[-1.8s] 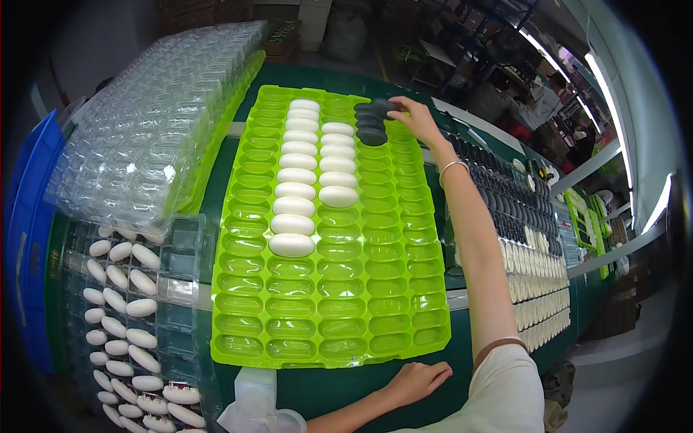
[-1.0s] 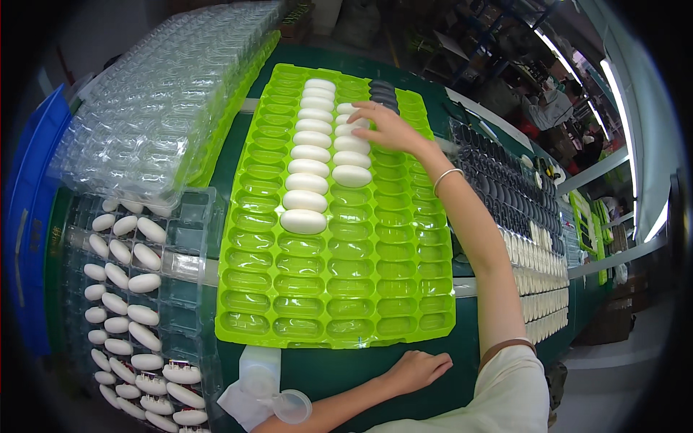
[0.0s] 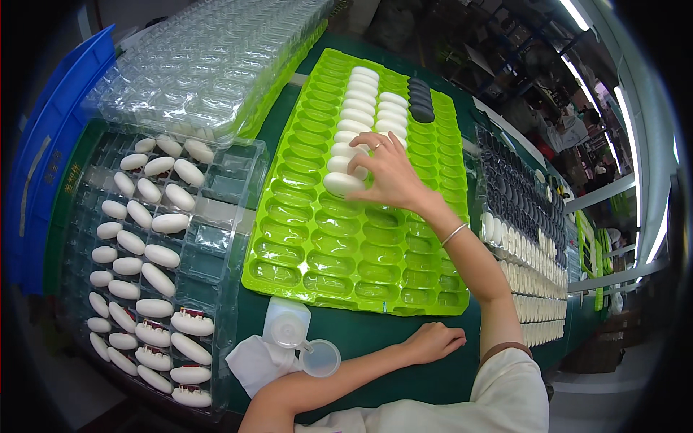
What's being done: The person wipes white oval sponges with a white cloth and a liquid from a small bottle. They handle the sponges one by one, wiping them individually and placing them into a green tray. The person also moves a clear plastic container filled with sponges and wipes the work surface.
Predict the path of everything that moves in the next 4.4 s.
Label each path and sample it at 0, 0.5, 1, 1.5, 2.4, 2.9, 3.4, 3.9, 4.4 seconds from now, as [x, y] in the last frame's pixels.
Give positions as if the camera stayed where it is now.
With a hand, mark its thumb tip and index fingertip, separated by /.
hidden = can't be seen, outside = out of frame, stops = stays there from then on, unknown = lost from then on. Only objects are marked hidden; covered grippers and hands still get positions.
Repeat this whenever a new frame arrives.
white oval case: [344, 185] [421, 221] [541, 320] [504, 327] [496, 326] [486, 310] [470, 279] [370, 219] [326, 194]
left hand: [463, 342]/[461, 340] [457, 349]/[455, 344] [444, 335]/[442, 309] [486, 329]/[486, 296] [474, 291]/[478, 290] [467, 280]/[463, 278] [455, 308]/[452, 257] [367, 211]/[358, 180] [321, 188]/[328, 169]
right hand: [354, 191]/[357, 169] [435, 218]/[405, 199] [518, 316]/[511, 287] [490, 307]/[448, 292] [464, 344]/[487, 308] [469, 321]/[481, 298] [449, 289]/[471, 271] [372, 286]/[391, 272] [304, 325]/[301, 321]

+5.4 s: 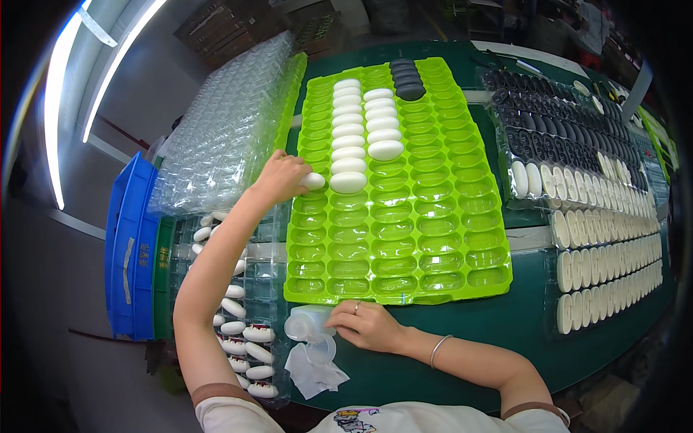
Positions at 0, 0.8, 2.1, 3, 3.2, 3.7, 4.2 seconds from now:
white oval case: [348, 182] [349, 178] hidden [316, 159] stops
white oval case: [348, 167] hidden [337, 155] [317, 139] [316, 139] [315, 138] hidden
left hand: [302, 192]/[305, 174] [342, 187]/[353, 163] [327, 170]/[336, 147] [313, 142]/[314, 128] [312, 138]/[316, 127] [315, 142]/[318, 127] [342, 167]/[345, 149]

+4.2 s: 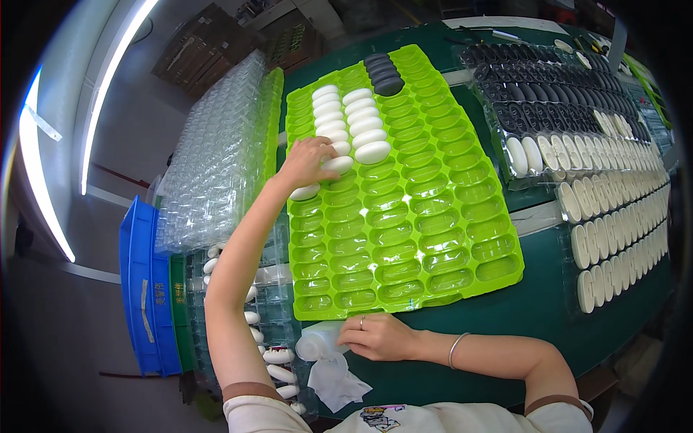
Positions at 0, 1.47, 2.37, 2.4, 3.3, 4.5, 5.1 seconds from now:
white oval case: [337, 165] hidden [300, 164] stops
white oval case: [339, 149] [337, 152] hidden hidden hidden [297, 142] [297, 142]
white oval case: [336, 137] [336, 137] [334, 139] [333, 139] hidden [295, 132] [295, 132]
white oval case: [331, 128] [331, 128] [331, 128] [331, 128] [331, 127] [294, 123] [294, 123]
white oval case: [372, 152] [372, 152] [372, 152] [372, 152] [372, 152] [374, 105] [291, 112]
white oval case: [369, 139] [369, 139] [369, 139] [369, 139] [369, 139] [374, 139] [330, 117]
white oval case: [366, 126] [366, 126] [366, 126] [366, 126] [366, 126] [374, 124] [329, 104]
left hand: [333, 178]/[333, 159] [336, 165]/[335, 146] [325, 145]/[323, 130] [328, 147]/[325, 131] [326, 137]/[327, 120] [374, 149]/[372, 132] [385, 140]/[384, 112]
right hand: [349, 346]/[343, 342] [351, 348]/[344, 343] [352, 348]/[344, 342] [351, 347]/[344, 343] [353, 349]/[346, 343] [390, 114]/[380, 96] [306, 113]/[300, 102]

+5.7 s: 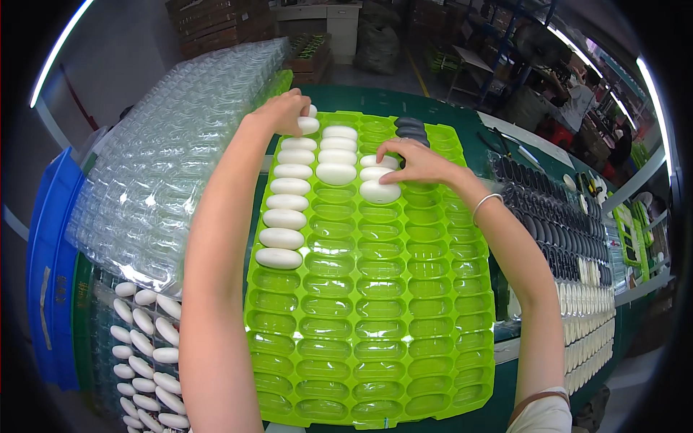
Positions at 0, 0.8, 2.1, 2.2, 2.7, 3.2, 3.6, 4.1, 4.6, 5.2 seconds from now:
white oval case: [336, 173] [336, 173] [337, 169] [336, 170] [330, 165] [338, 157] [396, 182] [328, 344] [280, 331] [272, 328]
white oval case: [337, 158] hidden [334, 154] [332, 155] [328, 150] [335, 138] [388, 159] [310, 319] [290, 327] [269, 335]
white oval case: [338, 145] [338, 145] [338, 145] [338, 145] [338, 145] [341, 145] [343, 145] [322, 156] [236, 382] [277, 372]
white oval case: [339, 133] [339, 133] [339, 133] [339, 133] [339, 133] [342, 133] [345, 134] [330, 138] [221, 364] [283, 353]
white oval case: [380, 192] [392, 104] [306, 113] stops
white oval case: [375, 174] [375, 174] [285, 259] [278, 306] [276, 293] [273, 301] stops
white oval case: [375, 161] [375, 161] [297, 263] [286, 278] [278, 274] stops
left hand: [297, 134]/[301, 115] [364, 160]/[371, 136] [279, 262]/[289, 229] [269, 310]/[280, 286] [271, 299]/[278, 277] [312, 142]/[312, 130] [330, 156]/[346, 127] [315, 168]/[329, 136] [236, 385]/[233, 364] [278, 371]/[286, 344]
right hand: [385, 183]/[382, 162] [389, 120]/[399, 107] [344, 176]/[346, 157] [342, 179]/[346, 161] [334, 174]/[336, 156] [340, 169]/[338, 149] [403, 190]/[394, 167] [346, 342]/[327, 320] [285, 330]/[276, 309] [315, 348]/[311, 326]

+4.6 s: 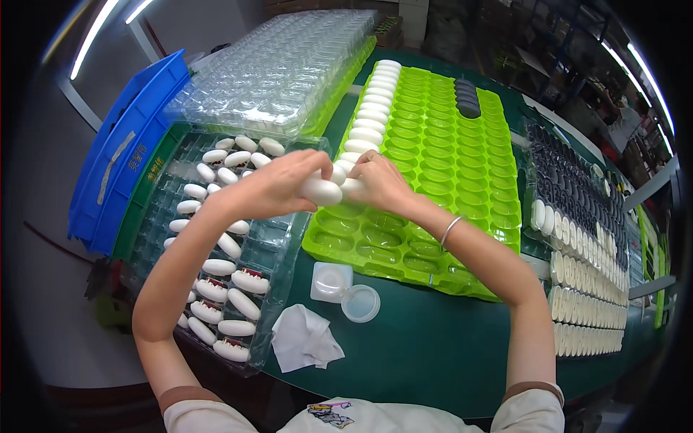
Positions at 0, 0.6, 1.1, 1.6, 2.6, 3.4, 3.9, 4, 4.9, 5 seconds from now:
white oval case: [372, 165] [352, 175] [352, 175] [352, 175] hidden hidden hidden hidden hidden hidden
white oval case: [321, 192] [343, 220] [335, 219] stops
white oval case: [314, 175] [353, 204] [342, 201] [342, 201] [342, 201] [342, 201] [342, 201] [342, 201] hidden hidden
white cloth: [303, 339] [303, 339] [303, 339] [311, 330] [281, 358] [184, 354] [201, 339] [207, 339] [338, 334] [341, 336]
white oval case: [250, 281] [250, 281] [250, 281] [250, 281] [250, 281] [248, 277] [243, 285] [240, 271] hidden hidden
left hand: [313, 208]/[324, 177] [340, 229]/[358, 195] [287, 298]/[282, 256] [323, 349]/[319, 345] [293, 382]/[286, 375] [152, 361]/[163, 339] [168, 344]/[175, 323] [175, 346]/[181, 326] [371, 356]/[381, 343] [374, 357]/[389, 344]
right hand: [354, 197]/[350, 180] [380, 202]/[383, 180] [348, 316]/[376, 267] [326, 290]/[347, 252] [338, 294]/[353, 256] [260, 281]/[257, 266] [248, 294]/[247, 275] [247, 284]/[247, 265] [491, 387]/[503, 378] [490, 387]/[501, 378]

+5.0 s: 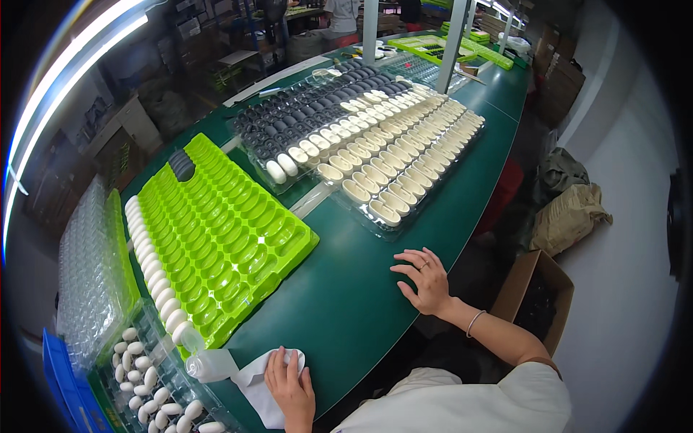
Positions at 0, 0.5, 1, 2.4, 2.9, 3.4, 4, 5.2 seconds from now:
white cloth: [263, 384] [288, 356] [306, 333] [306, 333] [306, 333] [306, 333] [306, 333] [298, 339]
left hand: [302, 371]/[294, 355] [329, 344]/[311, 324] [280, 287]/[267, 271] [254, 168]/[252, 173] [247, 167]/[244, 167] [348, 236]/[324, 215] [339, 237]/[318, 221] [319, 350]/[302, 329]
right hand: [401, 284]/[397, 270] [400, 278]/[397, 266] [405, 223]/[410, 209] [393, 239]/[399, 228] [382, 241]/[388, 231] [467, 162]/[474, 158] [491, 134]/[492, 138] [360, 248]/[362, 236]

